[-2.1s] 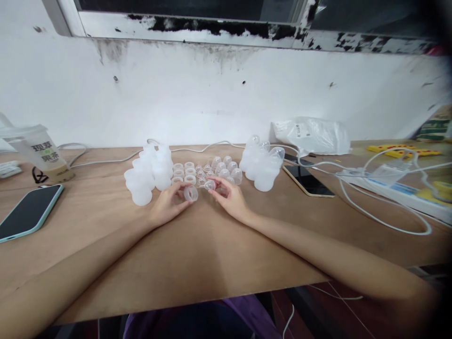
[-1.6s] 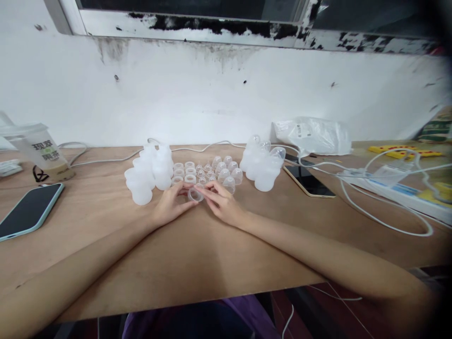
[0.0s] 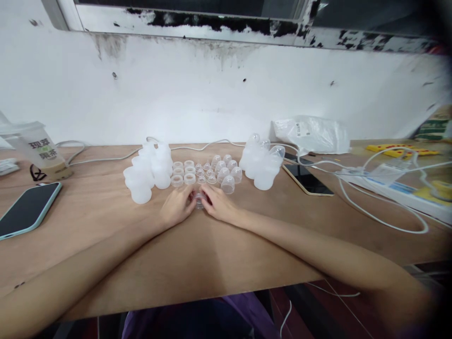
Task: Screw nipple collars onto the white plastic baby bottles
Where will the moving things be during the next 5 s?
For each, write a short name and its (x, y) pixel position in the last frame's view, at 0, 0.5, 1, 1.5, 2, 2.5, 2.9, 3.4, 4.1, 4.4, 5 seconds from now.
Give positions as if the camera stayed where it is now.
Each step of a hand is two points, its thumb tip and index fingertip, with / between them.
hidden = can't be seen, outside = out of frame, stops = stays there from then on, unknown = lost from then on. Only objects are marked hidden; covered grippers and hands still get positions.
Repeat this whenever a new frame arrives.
left hand: (195, 198)/(195, 199) (195, 201)/(193, 199) (198, 204)/(194, 199) (195, 204)/(193, 200) (194, 202)/(194, 199) (193, 201)/(193, 198) (194, 200)/(194, 198) (194, 199)/(194, 196) (194, 197)/(194, 197) (191, 194)/(192, 193) (138, 190)/(118, 180)
right hand: (203, 198)/(201, 199) (203, 204)/(201, 199) (203, 203)/(201, 198) (201, 204)/(200, 198) (203, 204)/(202, 198) (203, 202)/(201, 197) (202, 200)/(200, 195) (201, 199)/(201, 193) (202, 196)/(200, 197) (198, 198)/(199, 189) (200, 199)/(199, 181)

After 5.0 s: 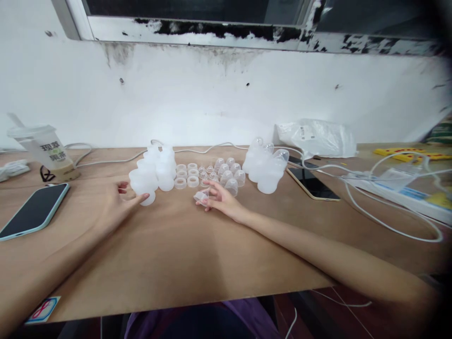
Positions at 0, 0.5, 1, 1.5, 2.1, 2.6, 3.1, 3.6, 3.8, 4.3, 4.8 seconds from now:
clear screw collar ring: (202, 198) (208, 194) (208, 184) (212, 184) (213, 195) (213, 195) (212, 193) (211, 192) (211, 195) (211, 194) (201, 176)
clear silicone nipple: (204, 194) (211, 191) (213, 183) (217, 182) (218, 193) (218, 193) (218, 192) (218, 192) (218, 194) (218, 192) (207, 173)
white plastic baby bottle: (143, 187) (177, 189) (190, 184) (193, 190) (194, 197) (194, 197) (193, 196) (192, 196) (192, 198) (193, 195) (187, 186)
left hand: (143, 192)/(123, 182) (182, 198)/(171, 195) (194, 195)/(188, 187) (196, 200)/(192, 185) (196, 207)/(196, 189) (196, 206)/(196, 188) (196, 206)/(196, 188) (196, 207)/(194, 188) (196, 209)/(194, 189) (192, 204)/(194, 187) (191, 195)/(184, 183)
right hand: (203, 202)/(203, 184) (207, 199)/(208, 185) (206, 193)/(213, 178) (211, 194)/(214, 173) (212, 194)/(211, 191) (212, 195)/(209, 193) (211, 200)/(208, 191) (212, 203)/(207, 186) (214, 205)/(207, 188) (209, 196)/(209, 191) (221, 193)/(222, 187)

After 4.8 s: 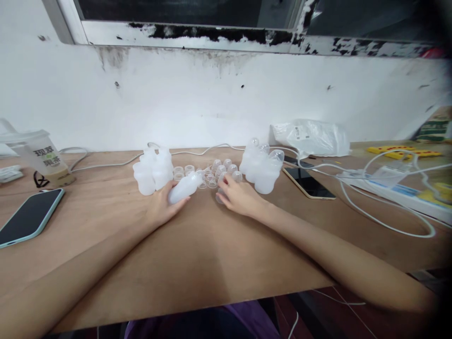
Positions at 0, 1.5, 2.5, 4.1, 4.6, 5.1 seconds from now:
clear screw collar ring: (198, 178) (202, 183) (205, 189) (287, 176) (284, 174) (280, 170)
clear silicone nipple: (203, 174) (207, 180) (212, 186) hidden hidden hidden
white plastic baby bottle: (184, 188) (187, 192) (190, 198) (278, 193) (275, 190) (273, 186)
clear dome bottle cap: (222, 191) (213, 181) (214, 187) (291, 168) (287, 167) (284, 164)
left hand: (188, 197)/(181, 185) (191, 201)/(185, 187) (191, 207)/(185, 189) (195, 209)/(199, 198) stops
right hand: (218, 195)/(219, 189) (218, 184)/(217, 176) (211, 194)/(209, 179) (282, 179)/(290, 168) (279, 176)/(283, 158) (274, 174)/(280, 155)

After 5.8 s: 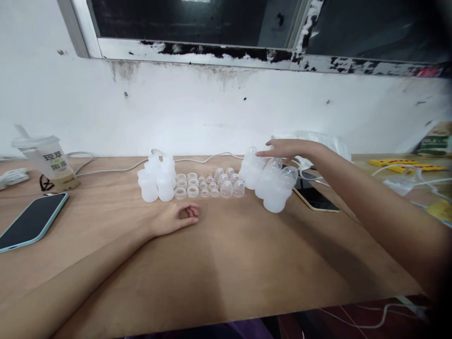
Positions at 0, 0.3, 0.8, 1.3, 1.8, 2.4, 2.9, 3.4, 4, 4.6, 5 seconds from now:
clear screw collar ring: (193, 192) (193, 192) (193, 192) (193, 192) (193, 192) (193, 192) (195, 196) (194, 205) (192, 199) (192, 200) (196, 201)
clear silicone nipple: (204, 192) (204, 192) (204, 192) (204, 192) (204, 192) (204, 192) (206, 191) (204, 204) (209, 195) (209, 191) (201, 201)
left hand: (198, 220)/(202, 210) (199, 220)/(202, 210) (198, 220)/(201, 210) (197, 221)/(204, 207) (196, 220)/(201, 204) (196, 220)/(200, 205) (195, 206)/(199, 197) (199, 210)/(197, 200) (194, 204)/(194, 191) (195, 206)/(195, 190) (199, 209)/(199, 193)
right hand: (257, 156)/(265, 149) (253, 165)/(258, 158) (251, 162)/(259, 154) (198, 223)/(193, 205) (200, 220)/(196, 205) (201, 220)/(196, 207) (204, 191)/(202, 184) (205, 208)/(203, 201) (209, 198)/(206, 189) (212, 196)/(205, 185) (207, 207)/(198, 204)

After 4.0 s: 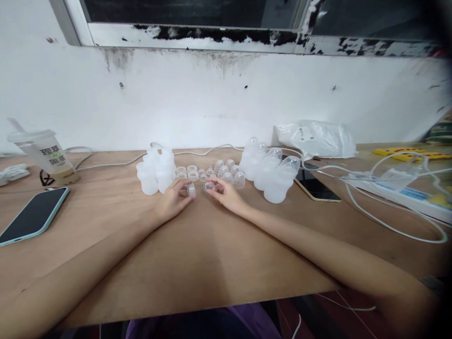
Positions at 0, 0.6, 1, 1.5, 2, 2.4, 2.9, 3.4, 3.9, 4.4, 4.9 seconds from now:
clear screw collar ring: (191, 190) (191, 191) (195, 193) (193, 194) (200, 197) (199, 202) stops
clear silicone nipple: (208, 186) (208, 183) (200, 192) (196, 193) (201, 194) stops
left hand: (194, 196)/(193, 183) (194, 197)/(194, 182) (198, 201)/(199, 185) (198, 201)/(200, 186) (198, 202)/(199, 192) (196, 201)/(193, 200) (196, 201)/(194, 201) (197, 202)/(195, 201) stops
right hand: (209, 190)/(206, 180) (211, 187)/(205, 176) (207, 198)/(198, 196) (203, 202)/(195, 198) (203, 197)/(199, 192) (202, 202)/(200, 200) stops

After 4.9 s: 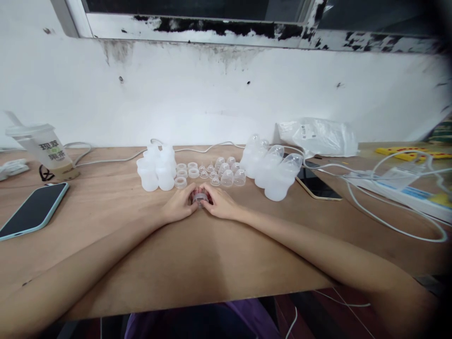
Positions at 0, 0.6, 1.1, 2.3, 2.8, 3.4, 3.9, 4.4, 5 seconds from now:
clear screw collar ring: (201, 198) (200, 198) (199, 199) (200, 195) (207, 185) (207, 181) (208, 183) (212, 176) (209, 186)
clear silicone nipple: (201, 194) (200, 195) (199, 195) (201, 192) (208, 182) (211, 178) (212, 181) (217, 174) (217, 185)
white plastic baby bottle: (165, 175) (165, 175) (165, 175) (165, 175) (166, 177) (189, 187) (195, 185) (194, 186) (190, 190)
left hand: (197, 202)/(198, 199) (196, 202)/(198, 199) (197, 204)/(197, 199) (198, 197)/(198, 188) (169, 167)/(161, 157) (195, 184)/(189, 170) (198, 199)/(195, 185) (194, 194)/(194, 180) (191, 192)/(189, 188)
right hand: (203, 202)/(200, 196) (205, 202)/(200, 196) (203, 204)/(200, 196) (207, 195)/(197, 188) (205, 187)/(203, 179) (210, 181)/(211, 169) (208, 183)/(208, 176) (216, 178)/(219, 173) (210, 193)/(206, 180)

